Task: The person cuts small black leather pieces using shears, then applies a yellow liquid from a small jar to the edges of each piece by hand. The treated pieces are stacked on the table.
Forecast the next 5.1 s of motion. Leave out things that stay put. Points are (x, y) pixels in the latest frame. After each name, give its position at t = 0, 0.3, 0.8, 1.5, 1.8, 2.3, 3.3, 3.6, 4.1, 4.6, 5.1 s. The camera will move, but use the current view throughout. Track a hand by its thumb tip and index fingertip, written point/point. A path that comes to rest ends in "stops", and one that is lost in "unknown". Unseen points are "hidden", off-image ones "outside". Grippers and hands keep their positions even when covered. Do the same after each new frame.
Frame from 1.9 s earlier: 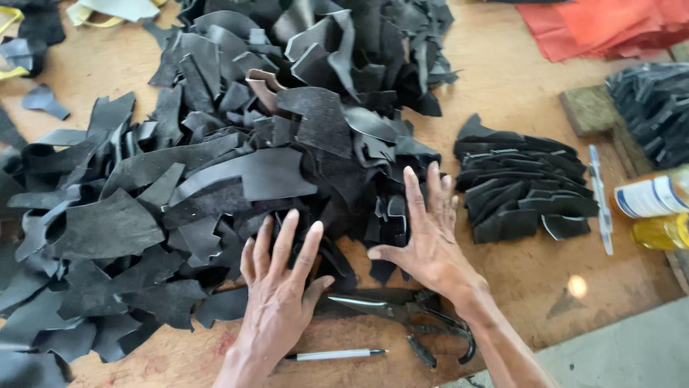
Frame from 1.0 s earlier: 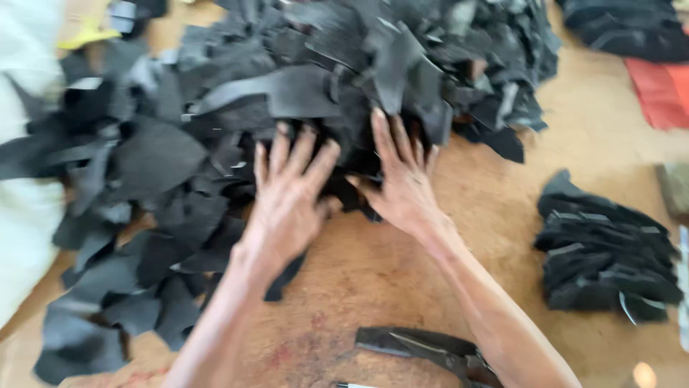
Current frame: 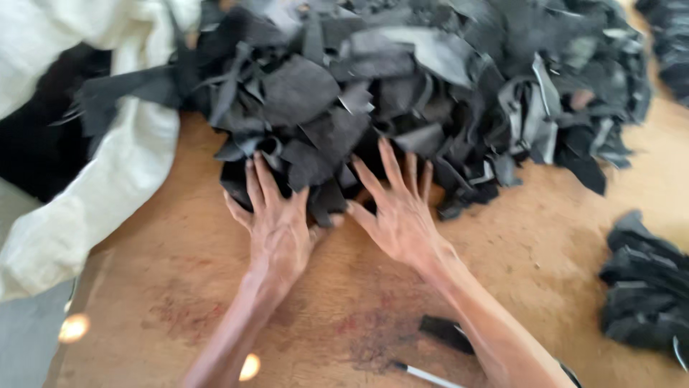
pile of black leather scraps: (398, 86) (389, 88) (382, 70) stops
black-handled shears: (536, 374) (536, 374) (496, 368) (484, 337) (480, 335) (458, 317) hidden hidden hidden hidden (305, 242)
white pen with black tip: (431, 376) (431, 376) (447, 384) (488, 343) (475, 345) (467, 331) hidden hidden hidden hidden hidden
long black leather strip: (447, 332) (447, 332) (447, 332) (440, 327) (434, 327) (420, 323) hidden hidden hidden hidden hidden
small stack of black leather pieces: (648, 289) (648, 289) (648, 289) (648, 289) (648, 289) (648, 289) (648, 289) (648, 289) (595, 292) (595, 295) (525, 302)
left hand: (338, 223)/(307, 163) (319, 219)/(296, 156) (380, 346)/(380, 327) (418, 333)/(425, 319) (402, 327)/(420, 315) (390, 324)/(413, 300) (396, 278)/(417, 219) (634, 307)/(653, 256) (656, 288)/(616, 238) (653, 319)/(630, 256) (578, 321)/(564, 260)
right hand: (348, 207)/(356, 158) (352, 225)/(367, 182) outside/(536, 366) (478, 360)/(494, 335) (472, 354)/(488, 331) (466, 335)/(479, 308) (496, 343)/(512, 318) (576, 367)/(609, 351) (568, 351)/(641, 348) (550, 333)/(608, 324) (468, 334)/(529, 321)

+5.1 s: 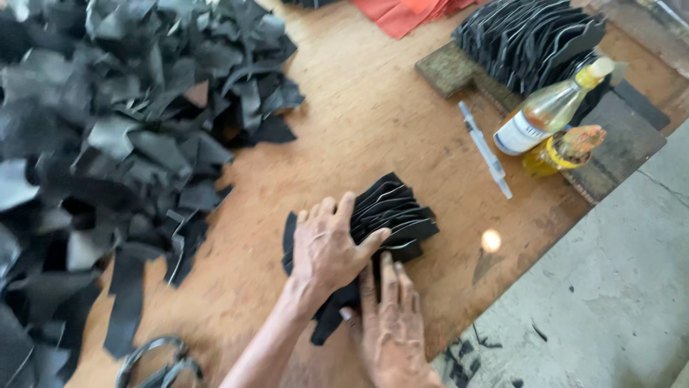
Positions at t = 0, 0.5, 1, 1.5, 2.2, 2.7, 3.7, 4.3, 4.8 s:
black-handled shears: (145, 375) (145, 375) outside outside stops
small stack of black leather pieces: (361, 246) (315, 309) (317, 314) (312, 309) (303, 306) stops
small glass jar of yellow liquid: (549, 157) (549, 157) (549, 157) (549, 157) (549, 157) (510, 264) (459, 311) (457, 296) (447, 278)
crusty yellow jar lid: (579, 144) (579, 144) (579, 144) (579, 144) (579, 144) (526, 259) (544, 230) (479, 222) (479, 222)
left hand: (387, 233)/(350, 194) (329, 292)/(294, 248) (216, 375)/(185, 348) (257, 374)/(241, 350) (495, 266)/(484, 220) (514, 289)/(492, 228) (461, 330)/(458, 287) (467, 321)/(449, 250) (375, 348)/(375, 319)
right hand: (345, 309)/(370, 259) (320, 377)/(328, 316) (340, 375)/(334, 321) (341, 375)/(340, 338) (541, 190)/(627, 153) (503, 268)/(522, 241) (523, 256)/(559, 223) (492, 263)/(524, 212) (435, 297)/(475, 233)

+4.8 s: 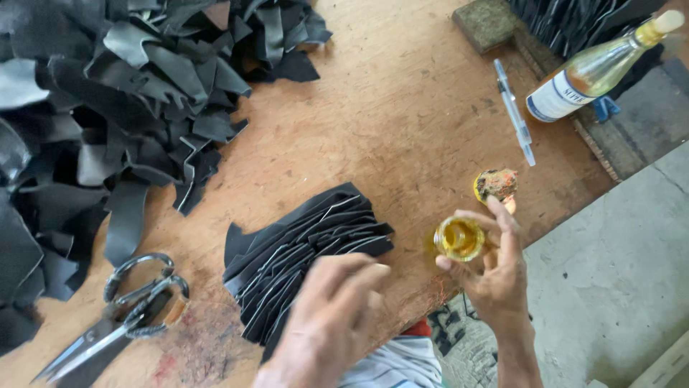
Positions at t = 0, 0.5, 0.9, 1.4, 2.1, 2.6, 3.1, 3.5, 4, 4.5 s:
small stack of black leather pieces: (304, 259) (304, 259) (308, 250) (295, 228) stops
small glass jar of yellow liquid: (456, 239) (431, 221) stops
small black leather piece: hidden hidden hidden (309, 281) (293, 303) (325, 285) (358, 259) (358, 265) (356, 259) (380, 246)
left hand: (376, 297)/(380, 268) (311, 325)/(300, 295) (308, 315)/(306, 285) (284, 307)/(297, 283) (281, 310)/(292, 292) (330, 287)/(335, 262) (372, 261)/(380, 242) (375, 251)/(386, 249) (375, 244)/(388, 244) (398, 237)/(405, 233)
right hand: (440, 258)/(491, 200) (390, 283)/(420, 248) (373, 274)/(378, 258) (367, 281)/(385, 241) (443, 276)/(445, 231) (433, 255)/(439, 239) (489, 262)/(506, 222) (419, 325)/(407, 240) (410, 313)/(408, 245) (424, 292)/(425, 230)

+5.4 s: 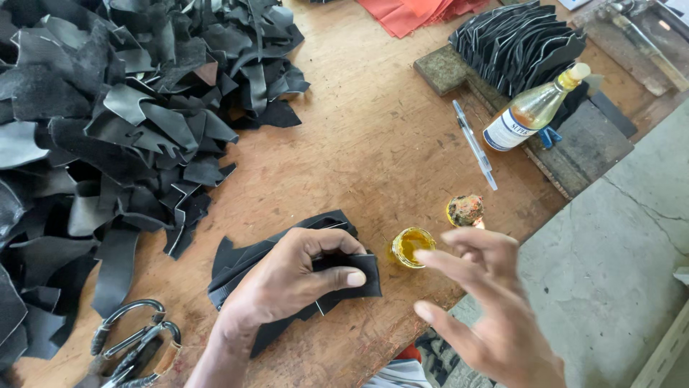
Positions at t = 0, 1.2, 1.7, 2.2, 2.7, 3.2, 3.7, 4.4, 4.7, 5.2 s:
small black leather piece: (347, 277) (340, 277) (325, 222) (364, 176) (357, 163) stops
small black leather piece: hidden hidden (339, 290) (339, 290) (339, 290) (343, 295) (351, 302) (361, 285) (361, 291) (355, 300)
left hand: (365, 282)/(365, 265) (357, 270)/(365, 265) (334, 229)/(321, 214) (376, 188)/(363, 166) (366, 160)/(355, 138) (352, 330)/(355, 302) (355, 308)/(357, 295) (349, 287)/(355, 268) (364, 280)/(372, 277) (360, 285)/(370, 283)
right hand: (423, 312)/(424, 257) (377, 320)/(375, 269) (402, 327)/(401, 296) (441, 270)/(450, 231) (438, 308)/(427, 262) (431, 296)/(420, 257) (420, 286)/(413, 259) (460, 295)/(464, 263) (416, 358)/(406, 287) (399, 343)/(390, 293)

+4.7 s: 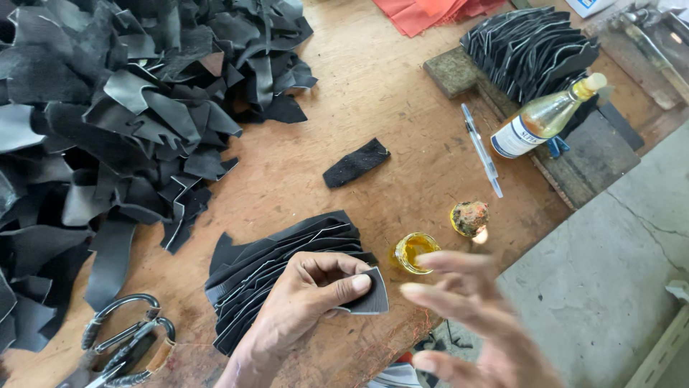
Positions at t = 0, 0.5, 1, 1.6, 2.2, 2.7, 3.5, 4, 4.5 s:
small black leather piece: (362, 293) (355, 302) (350, 282) (350, 269) (358, 170) (355, 171) (356, 169) (368, 167) (362, 160)
left hand: (366, 282)/(374, 279) (362, 288)/(371, 285) (348, 267)/(360, 265) (348, 253)/(341, 253) (368, 181)/(359, 173) (358, 185)/(350, 173) (364, 182)/(355, 170) (375, 185)/(365, 170) (348, 220)/(347, 210)
right hand: (417, 365)/(410, 292) (401, 348)/(393, 298) (387, 343)/(377, 325) (429, 304)/(438, 251) (450, 274)/(470, 223) (422, 182)/(394, 169) (440, 148)/(415, 159) (462, 180)/(447, 165) (458, 256)/(452, 232)

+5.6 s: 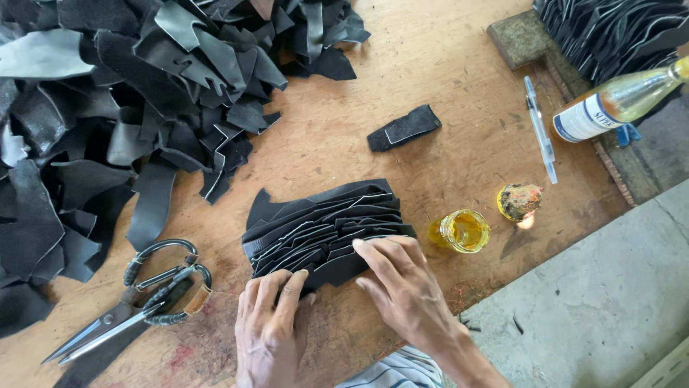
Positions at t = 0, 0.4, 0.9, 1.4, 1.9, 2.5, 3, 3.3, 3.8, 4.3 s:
small black leather piece: (323, 275) (311, 278) (295, 300) (344, 286) (369, 278) (381, 290) (381, 287) (376, 280) (375, 213) (409, 131)
left hand: (309, 296)/(302, 269) (306, 294)/(306, 271) (295, 308)/(300, 290) (356, 293)/(355, 278) (378, 281)/(379, 272) (392, 296)/(391, 290) (388, 293)/(387, 287) (384, 285)/(383, 278) (368, 206)/(370, 212) (415, 144)/(413, 120)
right hand: (360, 283)/(360, 242) (369, 269)/(373, 221) (474, 285)/(477, 240) (448, 272)/(453, 232) (490, 286)/(497, 257) (420, 364)/(408, 283) (405, 344)/(408, 283) (406, 343)/(409, 293) (424, 335)/(426, 298) (461, 316)/(472, 277)

